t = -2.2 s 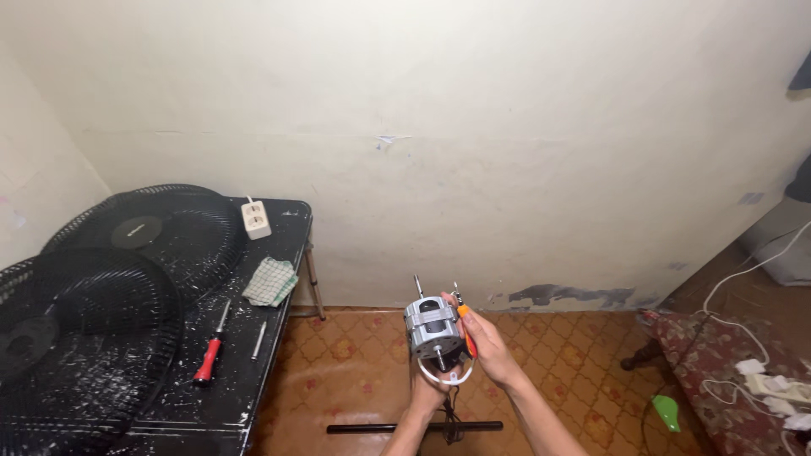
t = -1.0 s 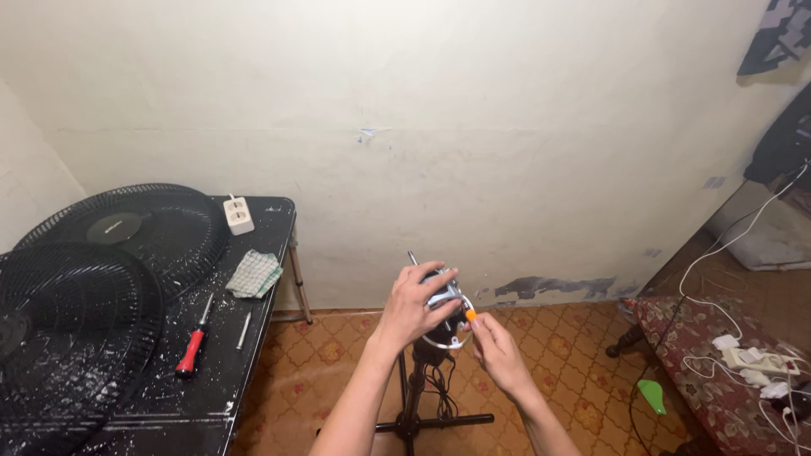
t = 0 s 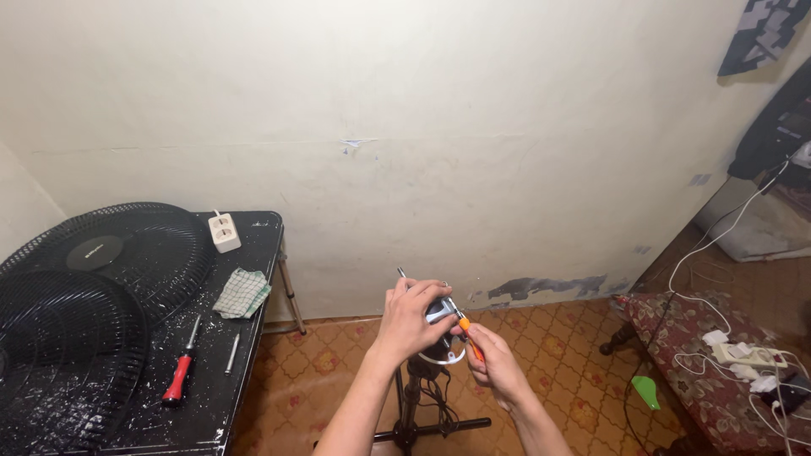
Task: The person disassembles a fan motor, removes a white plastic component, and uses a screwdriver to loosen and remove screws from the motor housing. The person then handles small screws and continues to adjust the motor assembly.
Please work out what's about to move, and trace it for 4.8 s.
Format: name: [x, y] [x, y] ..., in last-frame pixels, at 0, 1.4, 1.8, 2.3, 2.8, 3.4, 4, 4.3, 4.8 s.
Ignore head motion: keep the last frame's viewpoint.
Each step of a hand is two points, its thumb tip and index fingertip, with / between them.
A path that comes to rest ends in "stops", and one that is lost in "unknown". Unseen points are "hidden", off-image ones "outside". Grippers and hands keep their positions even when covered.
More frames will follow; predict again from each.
silver fan motor: [432, 312] [432, 288] [429, 281] stops
orange and red screwdriver: [469, 331] [477, 317] [477, 299] [474, 297] [475, 296] [476, 296] [469, 301] stops
left hand: [451, 319]/[446, 293] [447, 311]/[417, 280] [449, 303]/[417, 287] stops
right hand: [474, 326]/[453, 334] [482, 319]/[476, 313] [490, 293]/[480, 294] [490, 289]/[479, 293] [492, 289]/[478, 292] [507, 282]/[483, 299] [476, 305]/[474, 298] [469, 309]/[474, 298] [462, 313]/[467, 298]

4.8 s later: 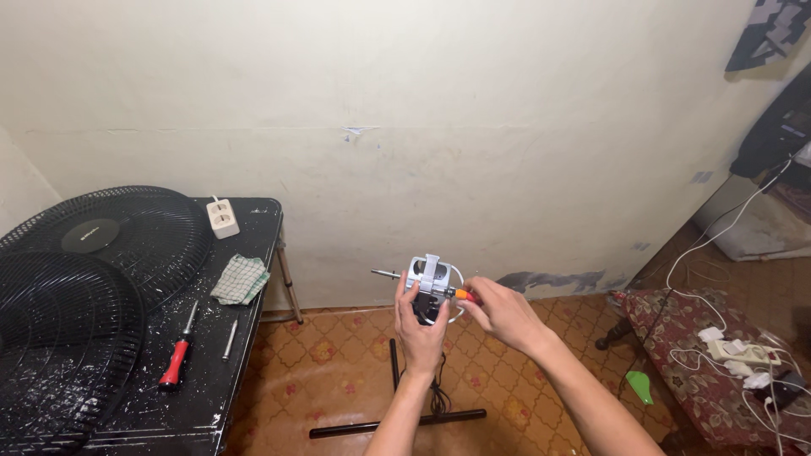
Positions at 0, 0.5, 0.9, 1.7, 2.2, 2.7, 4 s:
right hand: [464, 306]/[469, 292] [465, 299]/[468, 293] [460, 308]/[466, 292] [496, 288]/[499, 281] [517, 296]/[504, 278] [508, 305]/[507, 291] [475, 311]/[475, 292]

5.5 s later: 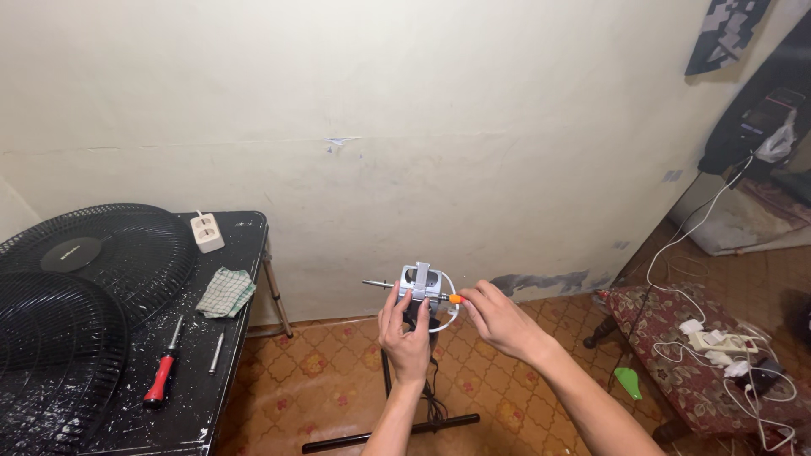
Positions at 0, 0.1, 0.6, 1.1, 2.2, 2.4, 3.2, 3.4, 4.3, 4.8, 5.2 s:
silver fan motor: [421, 284] [420, 284] [420, 284] [419, 284] [419, 285] [419, 286] [418, 284] [418, 284] [417, 284] [416, 291] [412, 298]
orange and red screwdriver: [459, 299] [458, 299] [456, 301] [456, 300] [445, 305] [445, 304] [446, 301] [448, 302] [450, 301] [449, 311] [422, 350]
left hand: [425, 303]/[410, 291] [426, 304]/[411, 291] [427, 304]/[411, 291] [426, 303]/[410, 291] [427, 305]/[412, 292] [427, 306]/[411, 293] [421, 306]/[410, 292] [422, 307]/[411, 291] [410, 300]/[408, 293] [364, 320]/[376, 321] [364, 324]/[383, 332]
right hand: [463, 305]/[461, 294] [462, 305]/[461, 295] [459, 305]/[458, 296] [454, 309]/[457, 298] [450, 314]/[446, 296] [452, 319]/[434, 294] [433, 303]/[433, 290] [432, 302]/[435, 287] [435, 303]/[441, 290] [436, 311]/[439, 300] [409, 361]/[410, 344]

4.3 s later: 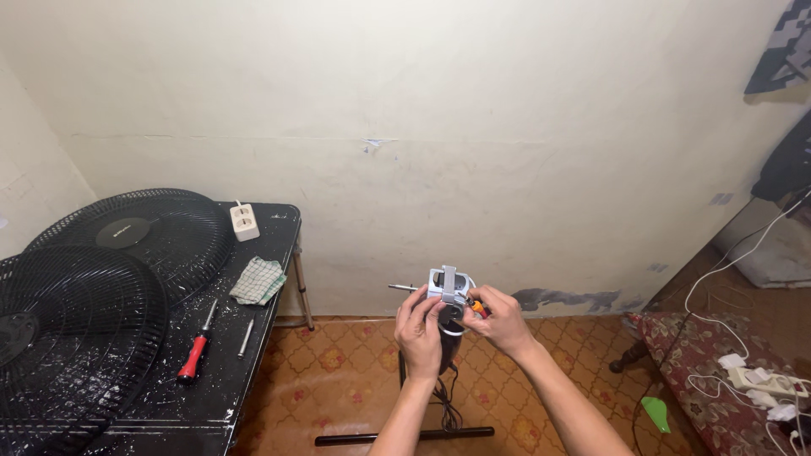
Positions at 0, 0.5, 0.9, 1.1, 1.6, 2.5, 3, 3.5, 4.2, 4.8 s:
orange and red screwdriver: [479, 308] [477, 318] [448, 355] [445, 360] [445, 346] [447, 367] [457, 363] [448, 357] [451, 371] [483, 346]
long silver screw: hidden hidden [425, 346] [421, 352] [426, 337] [421, 363] [429, 358] [431, 359] [433, 370] [430, 360]
small silver nut: hidden hidden hidden hidden [439, 376] [434, 374] [432, 374] [447, 378] [441, 366] [438, 357]
left hand: [439, 304]/[437, 296] [391, 319]/[402, 322] [392, 323]/[409, 333] [394, 326]/[411, 335] [413, 334]/[437, 324] [376, 333]/[426, 303] [385, 327]/[433, 300] [411, 322]/[474, 308] [403, 324]/[457, 304] [385, 321]/[436, 294]
right hand: [463, 309]/[470, 296] [463, 317]/[467, 306] [435, 364]/[437, 347] [432, 371]/[431, 351] [436, 350]/[430, 330] [434, 382]/[429, 366] [442, 377]/[437, 359] [450, 367]/[440, 357] [450, 380]/[448, 368] [465, 349]/[459, 332]

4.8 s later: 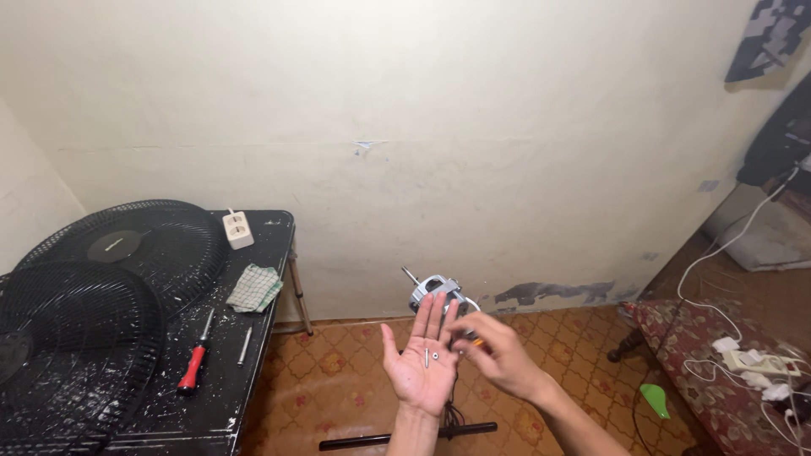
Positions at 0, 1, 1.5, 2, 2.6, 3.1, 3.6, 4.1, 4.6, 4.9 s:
orange and red screwdriver: [479, 342] [418, 366] [353, 347] [233, 384] [212, 396] stops
long silver screw: [427, 358] [354, 359] [243, 415] outside outside outside outside outside [174, 433] [177, 422]
small silver nut: [435, 356] [364, 355] [252, 407] outside outside outside hidden hidden hidden hidden
left hand: [381, 322]/[430, 293] [294, 340]/[350, 292] [162, 412]/[226, 341] outside/[80, 439] outside/[119, 432] outside/[151, 414] outside/[156, 417] outside/[163, 417] [146, 447]/[174, 419] [174, 438]/[187, 420]
right hand: [461, 346]/[455, 330] [419, 357]/[403, 352] [358, 348]/[355, 324] [237, 388]/[237, 378] [216, 405]/[214, 379] [193, 451]/outside outside outside [179, 436]/[181, 426] [185, 425]/[185, 417]

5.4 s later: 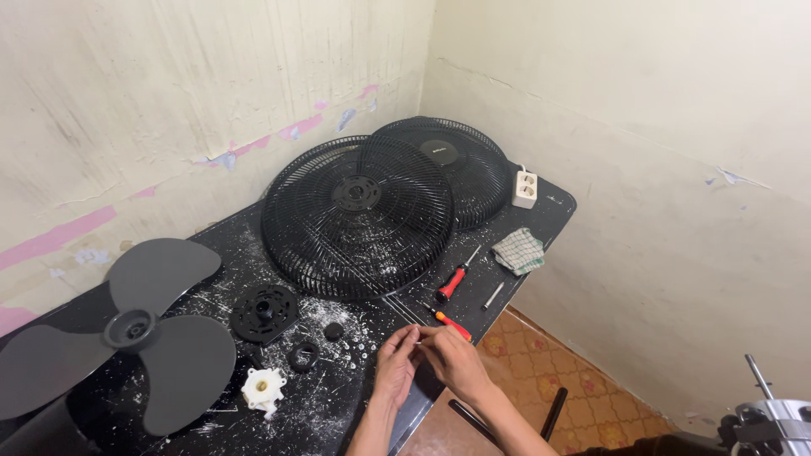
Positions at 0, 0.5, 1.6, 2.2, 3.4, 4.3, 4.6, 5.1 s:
long silver screw: [418, 342] [449, 345] [521, 368] [538, 369] [528, 360] [402, 356] [402, 365] [408, 365]
small silver nut: hidden hidden [505, 359] [521, 358] [522, 358] [398, 361] [398, 369] [406, 369]
left hand: [412, 334]/[417, 327] [418, 345]/[421, 339] [500, 363]/[504, 355] [517, 359]/[520, 343] [521, 363]/[524, 352] [400, 366]/[392, 342] [404, 374]/[396, 350] [405, 373]/[400, 367]
right hand: [423, 350]/[427, 343] [455, 352]/[456, 342] [523, 379]/[532, 370] [537, 377]/[548, 371] [532, 373]/[537, 362] [418, 358]/[415, 347] [409, 363]/[403, 360] [413, 362]/[407, 357]

